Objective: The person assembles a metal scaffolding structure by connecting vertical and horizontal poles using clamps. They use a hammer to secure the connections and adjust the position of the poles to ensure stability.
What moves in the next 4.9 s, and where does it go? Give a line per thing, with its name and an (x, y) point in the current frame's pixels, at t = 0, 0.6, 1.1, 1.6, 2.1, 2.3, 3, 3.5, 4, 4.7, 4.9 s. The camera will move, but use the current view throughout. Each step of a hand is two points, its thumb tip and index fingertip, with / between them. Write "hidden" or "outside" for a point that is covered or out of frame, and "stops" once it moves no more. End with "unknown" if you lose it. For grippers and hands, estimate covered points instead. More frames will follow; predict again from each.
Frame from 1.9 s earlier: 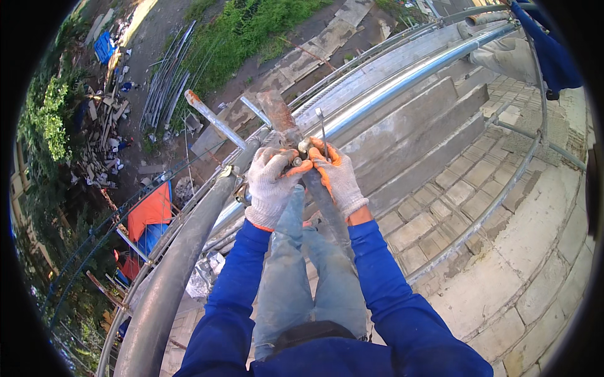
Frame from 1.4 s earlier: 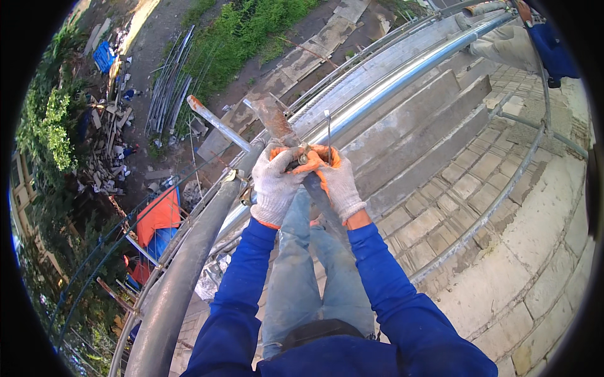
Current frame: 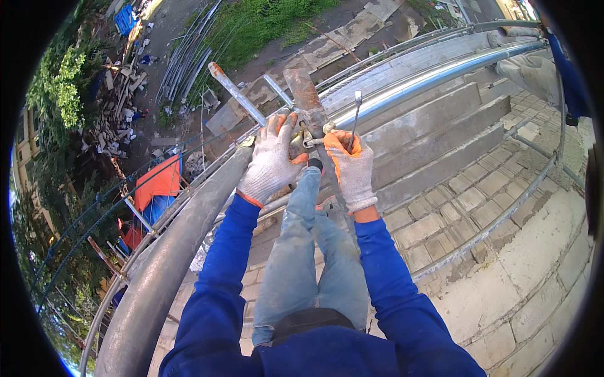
metal socket wrench: (355, 123) (364, 119) (363, 119) (359, 118) (355, 117) (350, 114) (336, 120) (313, 126) (297, 122) (348, 159) (359, 143)
brass-coloured scaffold clamp: (308, 138) (312, 139) (306, 136) (301, 138) (294, 143) (291, 144) (280, 151) (259, 159) (248, 152) (240, 139) (251, 143)
short grey steel pole with rusty end: (335, 179) (337, 186) (342, 189) (338, 188) (337, 189) (335, 189) (326, 201) (306, 200) (331, 231) (299, 195) (317, 211)
left hand: (301, 150)/(296, 114) (320, 151)/(308, 117) (306, 139)/(277, 114) (296, 144)/(292, 130) (275, 149)/(276, 143) (276, 161)/(280, 153) (265, 164)/(268, 155) (229, 169)/(238, 156) (257, 168)/(216, 150) (250, 153)/(217, 138) (264, 156)/(224, 135)
right hand: (329, 144)/(334, 133) (348, 131)/(342, 131) (344, 130)/(339, 128) (339, 131)/(339, 126) (337, 130)/(334, 128) (333, 128)/(331, 128) (324, 137)/(319, 131) (292, 146)/(292, 144) (276, 138)/(278, 142) (333, 170)/(328, 164) (343, 155)/(338, 148)

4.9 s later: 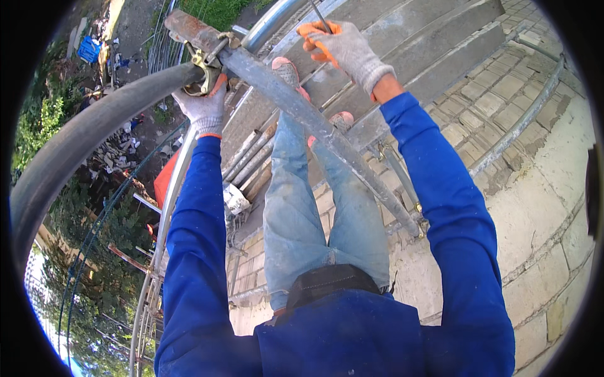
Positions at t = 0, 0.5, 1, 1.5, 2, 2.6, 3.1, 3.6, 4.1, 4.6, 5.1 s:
metal socket wrench: (320, 16) (221, 20) (214, 31) (236, 15) (220, 12) (242, 7) (281, 172) (438, 187) (386, 185) (258, 7) (211, 31)
brass-coloured scaffold clamp: (208, 66) (216, 66) (209, 75) (209, 67) (206, 68) (209, 68) (192, 65) (201, 56) (209, 54) (207, 53) (203, 67)
short grey steel pole with rusty end: (302, 113) (301, 106) (282, 100) (270, 87) (270, 88) (274, 91) (314, 129) (316, 124) (295, 90) (291, 100) (277, 95)
left hand: (226, 74)/(179, 70) (233, 74)/(190, 72) (229, 83)/(187, 81) (234, 89)/(187, 82) (233, 84)/(206, 67) (228, 86)/(199, 78) (210, 76)/(192, 75) (211, 68)/(189, 67) (218, 66)/(191, 61) (213, 71)/(192, 65) (211, 88)/(179, 80)
right hand: (305, 33)/(299, 31) (211, 51)/(233, 36) (218, 66)/(227, 48) (217, 57)/(225, 38) (212, 52)/(217, 39) (226, 32)/(230, 36) (292, 183)/(289, 160) (427, 200)/(425, 196) (380, 198)/(380, 192) (251, 30)/(258, 32) (207, 60)/(214, 40)

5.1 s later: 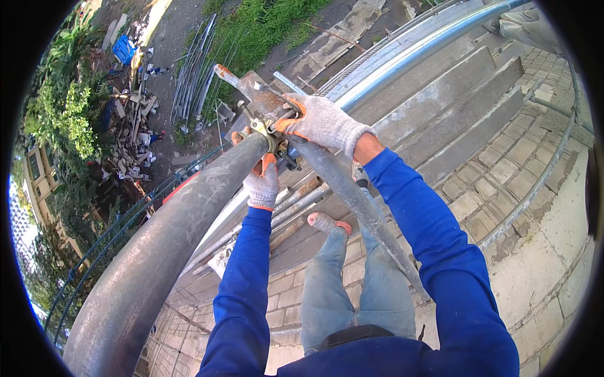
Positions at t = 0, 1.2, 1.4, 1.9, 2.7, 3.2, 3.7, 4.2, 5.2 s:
metal socket wrench: (283, 98) (228, 89) (226, 86) (234, 121) (249, 130) (239, 125) (237, 129) (240, 132) (239, 127)
brass-coloured scaffold clamp: (267, 132) (281, 123) (267, 128) (272, 139) (273, 140) (278, 139) (274, 141) (275, 142) (278, 140)
short grey steel pole with rusty end: (342, 184) (351, 212) (336, 206) (320, 198) (320, 187) stops
left hand: (269, 154)/(236, 136) (287, 135)/(257, 129) (292, 136)/(260, 127) (297, 140)/(258, 134) (297, 142)/(245, 139) (299, 142)/(245, 137) (298, 143)/(248, 136) (299, 144)/(258, 139) (300, 142)/(260, 136)
right hand: (278, 132)/(282, 106) (239, 100)/(246, 88) (242, 100)/(244, 88) (252, 129)/(253, 121) (265, 130)/(267, 120) (267, 123)/(257, 120) (263, 133)/(259, 127) (268, 137)/(262, 128) (270, 128)/(261, 121)

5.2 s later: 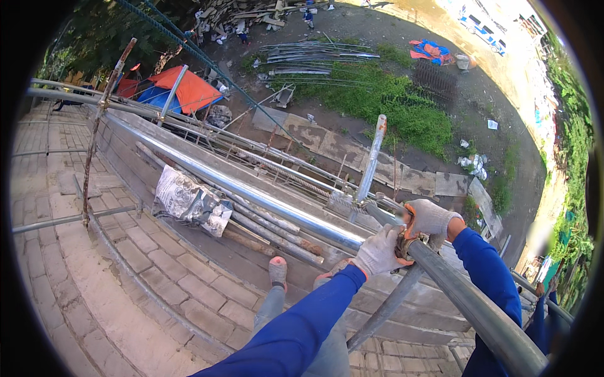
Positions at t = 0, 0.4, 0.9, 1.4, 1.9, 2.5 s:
metal socket wrench: (396, 203) (396, 209) (457, 241) (457, 252) hidden hidden
left hand: (411, 262)/(398, 227) (411, 263)/(399, 229) (411, 262)/(410, 227) (410, 260)/(408, 225) (411, 227)/(410, 226) (410, 226)/(409, 224)
right hand: (411, 236)/(409, 223) (410, 237)/(410, 225) (447, 249)/(442, 246) (444, 259)/(438, 251) (439, 263)/(437, 266) (442, 260)/(439, 252)

